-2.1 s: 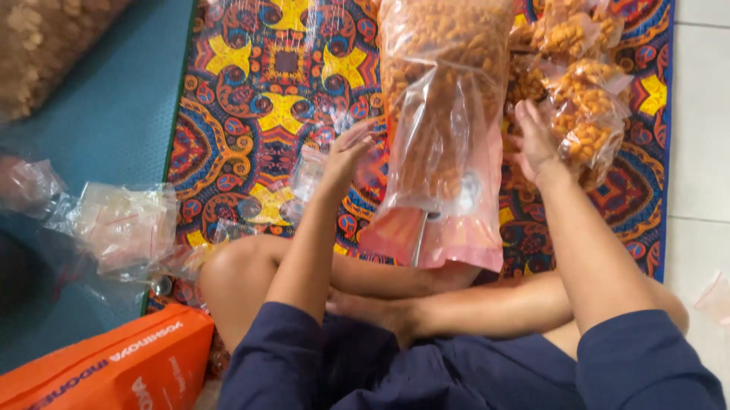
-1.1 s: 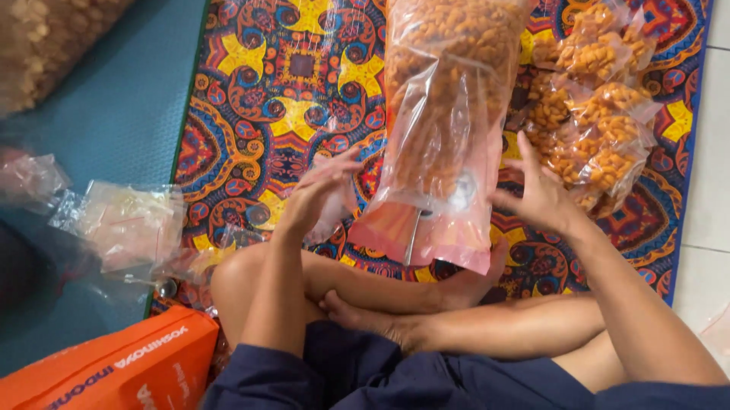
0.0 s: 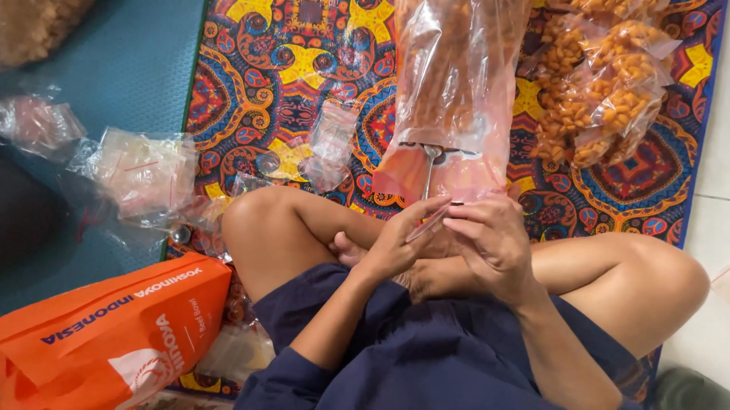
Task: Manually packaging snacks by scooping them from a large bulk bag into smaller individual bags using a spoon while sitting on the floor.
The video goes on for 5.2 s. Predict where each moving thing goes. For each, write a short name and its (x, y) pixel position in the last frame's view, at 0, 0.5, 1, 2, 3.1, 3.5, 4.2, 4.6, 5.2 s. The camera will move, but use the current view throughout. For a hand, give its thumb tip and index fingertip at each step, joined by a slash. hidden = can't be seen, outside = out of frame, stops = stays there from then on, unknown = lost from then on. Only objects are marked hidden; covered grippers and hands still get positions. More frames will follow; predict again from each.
large pink and clear bulk bag of orange snacks: (456, 71) (456, 71) (456, 71) (456, 71) (456, 71) (456, 71) (456, 71) (458, 71) (461, 55)
metal spoon: (429, 171) (429, 171) (429, 171) (429, 171) (445, 162) hidden hidden hidden (449, 152)
small clear zip bag: (431, 224) (434, 230) (433, 233) (414, 230) (400, 215) (396, 213) (355, 112) (397, 80) (391, 52)
left hand: (441, 229)/(451, 198) (441, 236)/(458, 208) (438, 240)/(457, 204) (431, 254)/(441, 217) (419, 241)/(422, 195) (415, 238)/(417, 193) (358, 94)/(350, 75) (411, 66)/(408, 59) (411, 49)/(401, 33)
right hand: (444, 230)/(441, 224) (436, 233)/(437, 231) (436, 237)/(434, 233) (438, 221)/(426, 193) (460, 179)/(460, 166) (459, 145)/(466, 119) (543, 63)/(546, 55) (513, 39)/(512, 26) (516, 22)/(531, 11)

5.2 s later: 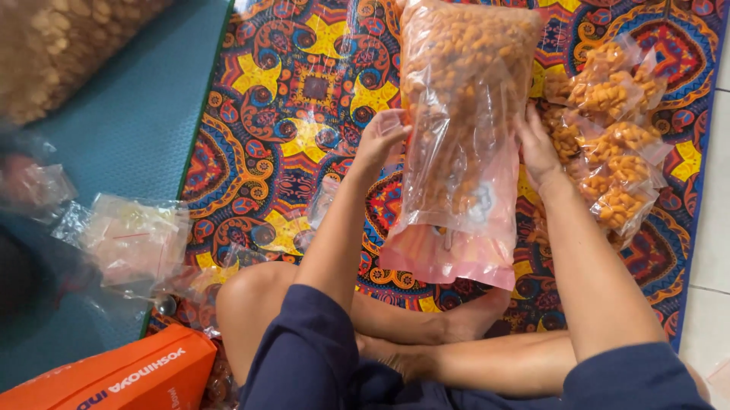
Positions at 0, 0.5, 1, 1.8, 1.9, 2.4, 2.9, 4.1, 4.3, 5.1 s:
large pink and clear bulk bag of orange snacks: (462, 137) (459, 143) (459, 143) (459, 153) (457, 153) (454, 158) (451, 161) (453, 167) stops
metal spoon: (448, 237) (448, 237) (448, 237) (448, 237) (448, 237) (448, 237) (448, 237) (470, 258) (469, 264) (482, 289)
small clear zip bag: (394, 128) (405, 243) (412, 314) (398, 275) (396, 276) (390, 276) (398, 285) (406, 297) (404, 294) (405, 290)
left hand: (414, 128)/(404, 110) (429, 267)/(428, 202) (423, 324)/(434, 294) (394, 272)/(387, 260) (392, 271)/(385, 262) (388, 280)/(381, 265) (398, 308)/(401, 250) (429, 306)/(419, 275) (429, 304)/(419, 272) (419, 294)/(411, 266)
right hand: (516, 113)/(529, 101) (443, 268)/(436, 256) (426, 342)/(418, 330) (481, 275)/(480, 273) (483, 278)/(480, 275) (485, 274)/(479, 267) (457, 274)/(458, 261) (491, 269)/(484, 260) (497, 280)/(483, 265) (533, 309)/(517, 290)

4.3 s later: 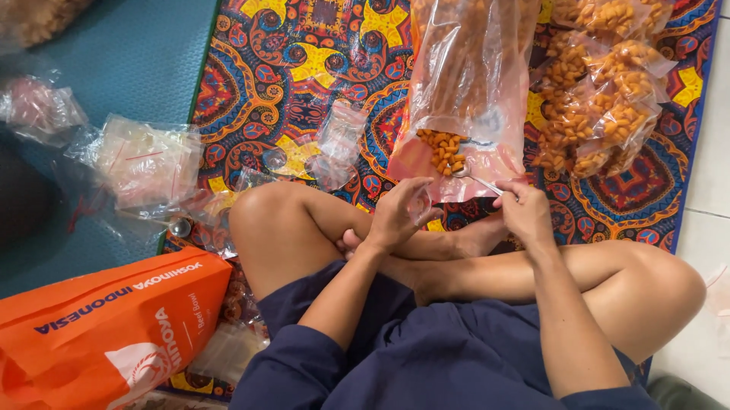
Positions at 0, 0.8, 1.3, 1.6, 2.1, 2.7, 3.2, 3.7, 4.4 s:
metal spoon: (480, 181) (494, 194) (466, 207) (470, 201) (484, 177) (456, 192) (477, 196) (460, 212) (463, 177)
left hand: (442, 213)/(433, 181) (432, 205)/(426, 175) (434, 205)/(431, 179) (441, 213)/(435, 181) (438, 202)/(431, 181) (439, 204)/(431, 176) (438, 203)/(428, 178) (418, 197)/(424, 181) (434, 202)/(426, 181)
right hand: (506, 199)/(492, 187) (542, 215)/(527, 201) (519, 231)/(500, 211) (522, 240)/(507, 206) (503, 203)/(498, 191) (480, 214)/(473, 200) (520, 221)/(508, 205) (504, 250)/(489, 226) (482, 200)/(474, 187)

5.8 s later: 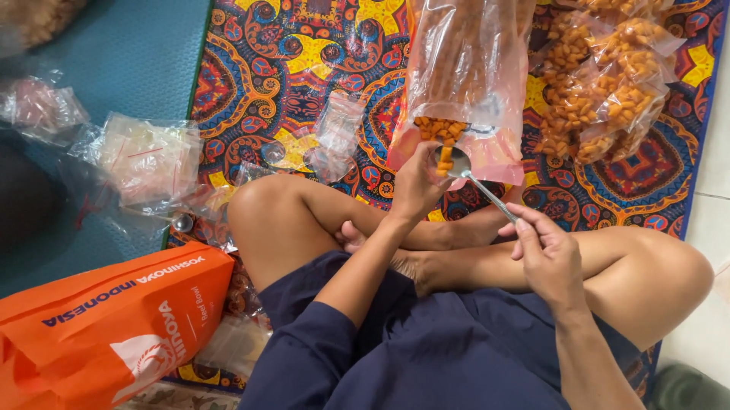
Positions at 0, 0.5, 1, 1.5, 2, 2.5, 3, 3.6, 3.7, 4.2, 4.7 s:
metal spoon: (482, 189) (486, 158) (450, 165) (442, 155) (476, 183) (460, 158) (441, 155) (452, 163) (457, 165) (502, 198) (480, 184)
small clear zip bag: (438, 171) (427, 176) (421, 185) (419, 183) (433, 172) (424, 188) (421, 193) (422, 192) (423, 188) (439, 180) (439, 178)
left hand: (457, 177)/(441, 147) (447, 179)/(435, 156) (435, 184)/(427, 163) (439, 183)/(428, 162) (451, 173)/(434, 148) (441, 187)/(430, 168) (436, 189)/(429, 173) (436, 188)/(429, 170) (439, 189)/(429, 165) (446, 183)/(441, 154) (448, 184)/(438, 152)
right hand: (521, 224)/(507, 207) (505, 191)/(499, 173) (465, 187)/(459, 177) (466, 177)/(460, 167) (510, 217)/(500, 199) (479, 188)/(472, 172) (452, 175)/(446, 159) (473, 186)/(469, 174) (480, 190)/(475, 177) (553, 230)/(537, 213) (516, 231)/(508, 206)

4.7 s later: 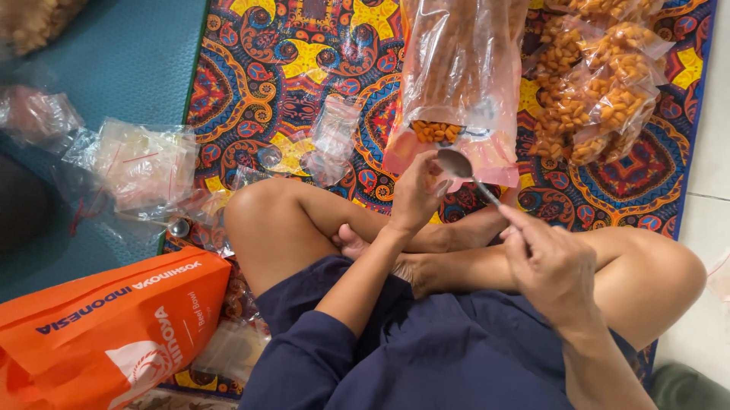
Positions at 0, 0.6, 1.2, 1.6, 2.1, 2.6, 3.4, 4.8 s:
metal spoon: (479, 184) (452, 151) (445, 157) (465, 165) (467, 165) (483, 174) (487, 177) (455, 145)
small clear zip bag: (438, 179) (419, 194) (416, 194) (420, 184) (417, 178) (423, 167) (437, 158) (474, 165)
left hand: (447, 184)/(438, 153) (434, 194)/(430, 171) (434, 195)/(426, 170) (441, 186)/(426, 156) (437, 179)/(422, 149) (443, 172)/(425, 135) (455, 158)/(435, 114) (480, 182)/(473, 153)
right hand: (515, 231)/(507, 206) (465, 180)/(460, 163) (464, 176)/(459, 166) (482, 187)/(475, 175) (486, 186)/(480, 173) (514, 206)/(507, 188) (508, 226)/(496, 201) (462, 180)/(477, 167)

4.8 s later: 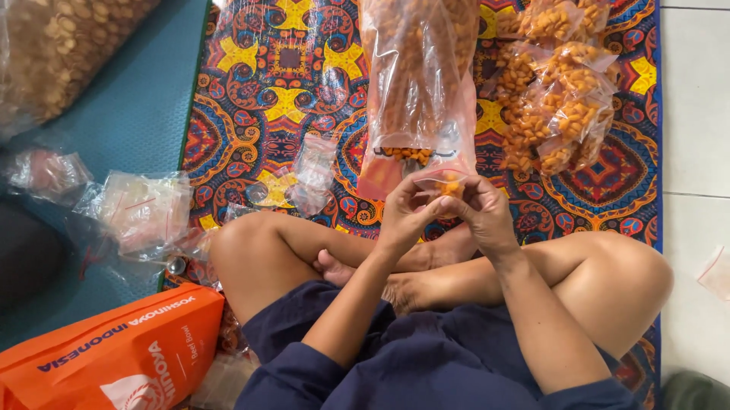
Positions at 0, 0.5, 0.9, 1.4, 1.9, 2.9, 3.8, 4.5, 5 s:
small clear zip bag: (445, 186) (443, 198) (444, 202) (445, 203) (447, 203) (444, 208) (443, 207) (456, 190) (446, 195)
left hand: (452, 201)/(443, 175) (447, 194)/(438, 177) (439, 195)/(436, 192) (438, 199)/(436, 195) (444, 201)/(442, 197) (447, 206)/(442, 201) (448, 205)/(440, 199) (449, 202)/(445, 187) (435, 197)/(440, 192)
right hand: (435, 201)/(448, 187) (438, 210)/(445, 193) (450, 204)/(452, 194) (462, 201)/(464, 193) (467, 205)/(461, 198) (451, 204)/(452, 203) (445, 204)/(448, 201) (467, 187)/(469, 182) (462, 188)/(473, 166)

